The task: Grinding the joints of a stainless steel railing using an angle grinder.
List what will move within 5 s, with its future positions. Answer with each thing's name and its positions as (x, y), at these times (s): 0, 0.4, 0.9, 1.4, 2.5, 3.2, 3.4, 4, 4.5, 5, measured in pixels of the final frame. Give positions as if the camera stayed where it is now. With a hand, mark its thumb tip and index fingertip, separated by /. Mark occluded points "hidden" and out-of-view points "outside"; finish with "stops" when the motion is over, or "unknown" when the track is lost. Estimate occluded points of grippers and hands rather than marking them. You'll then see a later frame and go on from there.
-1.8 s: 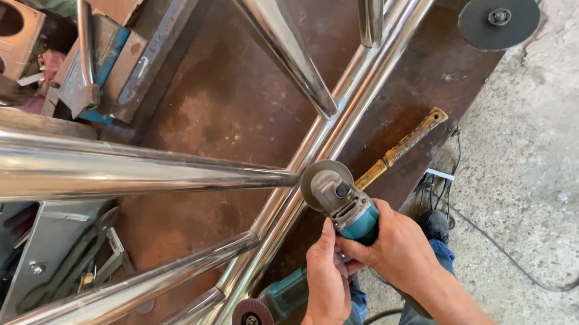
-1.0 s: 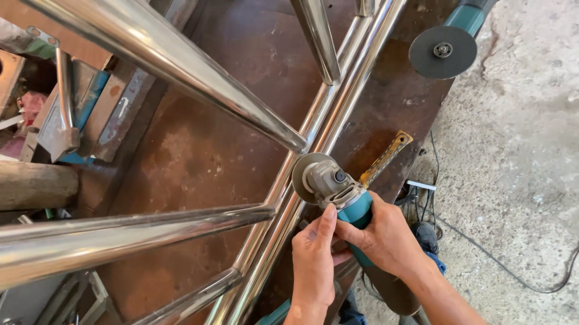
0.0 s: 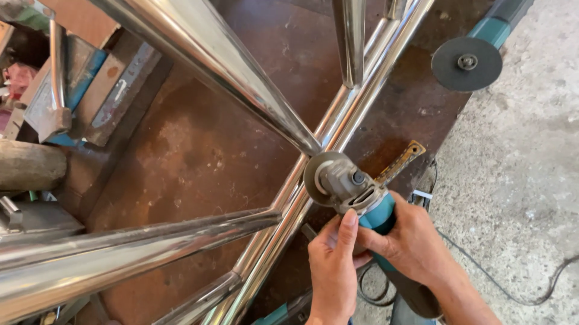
teal angle grinder with red switch: (375, 213) (377, 209) (380, 204) (375, 212) (380, 209) (381, 224) (387, 221) (383, 219) (378, 228) (388, 228)
left hand: (348, 219)/(366, 216) (349, 213)/(370, 215) (353, 207)/(370, 211) (351, 213)/(366, 214) (356, 217)/(370, 229) (389, 241)/(371, 235) (397, 238)/(375, 243) (394, 239)/(370, 233) (389, 250)/(361, 241) (399, 248)/(375, 242)
right hand: (352, 230)/(367, 216) (354, 224)/(368, 210) (356, 218)/(373, 208) (354, 224)/(366, 212) (360, 226)/(366, 214) (397, 193)/(358, 212) (399, 186)/(358, 210) (397, 178)/(354, 211) (395, 189)/(349, 217) (401, 192)/(361, 221)

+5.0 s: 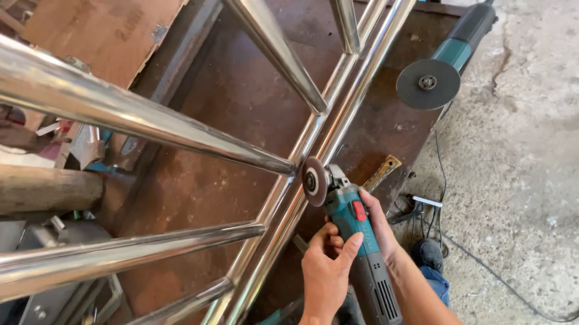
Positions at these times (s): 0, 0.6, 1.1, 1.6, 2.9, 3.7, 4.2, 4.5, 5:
teal angle grinder with red switch: (353, 222) (348, 217) (347, 207) (348, 211) (338, 221) (333, 223) (330, 226) (334, 224) (340, 217)
left hand: (359, 239)/(342, 235) (337, 228)/(356, 232) (342, 219)/(349, 231) (347, 222)/(350, 225) (334, 230)/(341, 245) (327, 231)/(336, 254) (323, 235)/(334, 256) (328, 235)/(338, 256) (333, 229)/(346, 251)
right hand: (365, 190)/(332, 217) (339, 240)/(357, 215) (340, 232)/(353, 207) (340, 236)/(351, 210) (324, 246)/(328, 225) (318, 248)/(332, 232) (313, 252)/(328, 236) (316, 252)/(332, 232) (326, 245)/(348, 227)

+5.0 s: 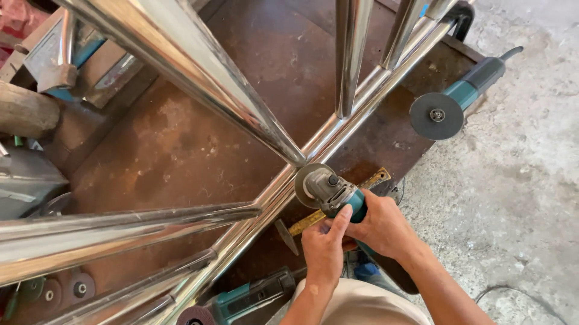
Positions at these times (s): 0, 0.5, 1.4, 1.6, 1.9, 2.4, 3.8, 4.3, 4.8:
teal angle grinder with red switch: (353, 204) (356, 203) (350, 201) (347, 205) (348, 206) (349, 216) (344, 198) stops
left hand: (346, 214)/(351, 236) (348, 211)/(352, 230) (347, 213)/(349, 236) (343, 215)/(344, 242) (343, 217)/(346, 239) (346, 227)/(353, 245) (346, 205)/(360, 229) (349, 206)/(362, 228) (349, 208)/(361, 223)
right hand: (334, 227)/(355, 215) (342, 224)/(361, 211) (340, 228)/(354, 212) (336, 230)/(347, 216) (334, 231)/(350, 219) (346, 244)/(354, 223) (343, 226)/(347, 199) (347, 228)/(353, 201) (349, 225)/(352, 194)

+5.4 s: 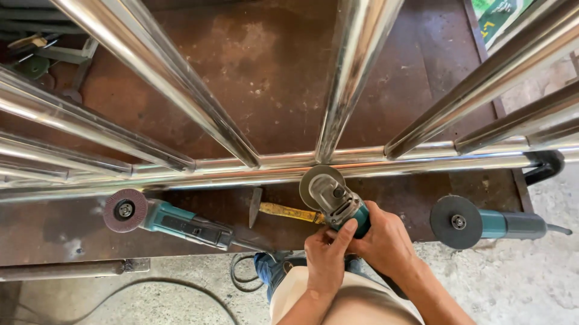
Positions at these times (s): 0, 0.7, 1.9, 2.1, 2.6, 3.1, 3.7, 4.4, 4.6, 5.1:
teal angle grinder with red switch: (356, 218) (358, 219) (358, 215) (354, 213) (364, 205) (364, 201) (369, 196) (354, 189) (358, 186) (362, 187)
left hand: (352, 226)/(348, 243) (353, 232)/(352, 245) (345, 224)/(358, 230) (341, 222)/(357, 226) (348, 213)/(364, 224) (346, 210)/(363, 217) (351, 204)/(378, 208) (339, 199)/(369, 209) (341, 196)/(370, 198) (347, 197)/(374, 209)
right hand: (339, 239)/(358, 214) (340, 245)/(361, 217) (350, 242)/(373, 221) (349, 239)/(374, 224) (356, 226)/(384, 217) (355, 227)/(385, 220) (367, 222)/(384, 207) (352, 217)/(372, 200) (358, 212)/(378, 195) (361, 214)/(383, 197)

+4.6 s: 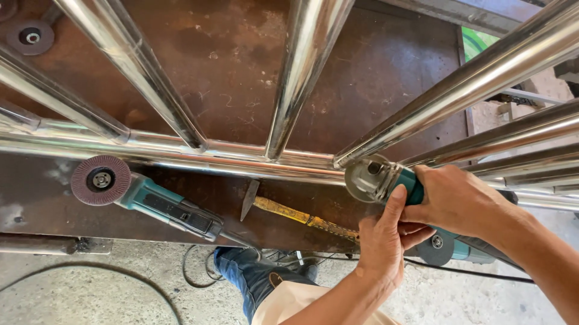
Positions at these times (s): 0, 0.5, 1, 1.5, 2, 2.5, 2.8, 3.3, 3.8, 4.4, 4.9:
teal angle grinder with red switch: (407, 187) (411, 189) (386, 209) (390, 204) (406, 241) (402, 228) (397, 230) (392, 241) (365, 244) (351, 246) (343, 242)
left hand: (401, 194)/(416, 200) (404, 195)/(421, 211) (382, 216)/(391, 225) (385, 217)/(392, 225) (418, 253)/(398, 246) (413, 227)/(401, 235) (405, 231)/(388, 236) (402, 243)/(381, 244) (372, 242)/(352, 239) (362, 247)/(340, 239) (356, 246)/(335, 236)
right hand: (401, 212)/(420, 199) (403, 215)/(425, 201) (386, 235)/(401, 219) (384, 232)/(403, 218) (417, 211)/(382, 222) (410, 192)/(373, 209) (407, 197)/(369, 211) (409, 211)/(368, 211) (387, 225)/(351, 213) (376, 234)/(340, 217) (364, 235)/(339, 217)

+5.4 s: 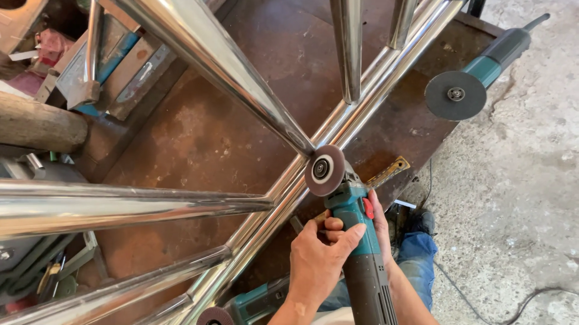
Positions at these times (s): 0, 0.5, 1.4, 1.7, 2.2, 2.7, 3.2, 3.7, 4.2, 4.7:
teal angle grinder with red switch: (356, 226) (358, 221) (372, 210) (372, 199) (356, 186) (333, 200) (351, 206) (364, 201) (380, 172) (383, 169)
left hand: (360, 232)/(332, 226) (355, 226)/(341, 233) (358, 214)/(361, 213) (355, 224)/(372, 212) (348, 200)/(368, 204) (323, 208)/(343, 219) (343, 216)/(361, 231) (355, 211)/(376, 227) (377, 178)/(393, 200) (379, 175)/(395, 195)
right hand: (372, 195)/(345, 199) (371, 187)/(340, 200) (376, 174)/(355, 196) (356, 217)/(366, 210) (354, 209)/(363, 188) (326, 222)/(330, 206) (348, 226)/(351, 210) (357, 225)/(366, 206) (377, 193)/(389, 176) (378, 191)/(390, 170)

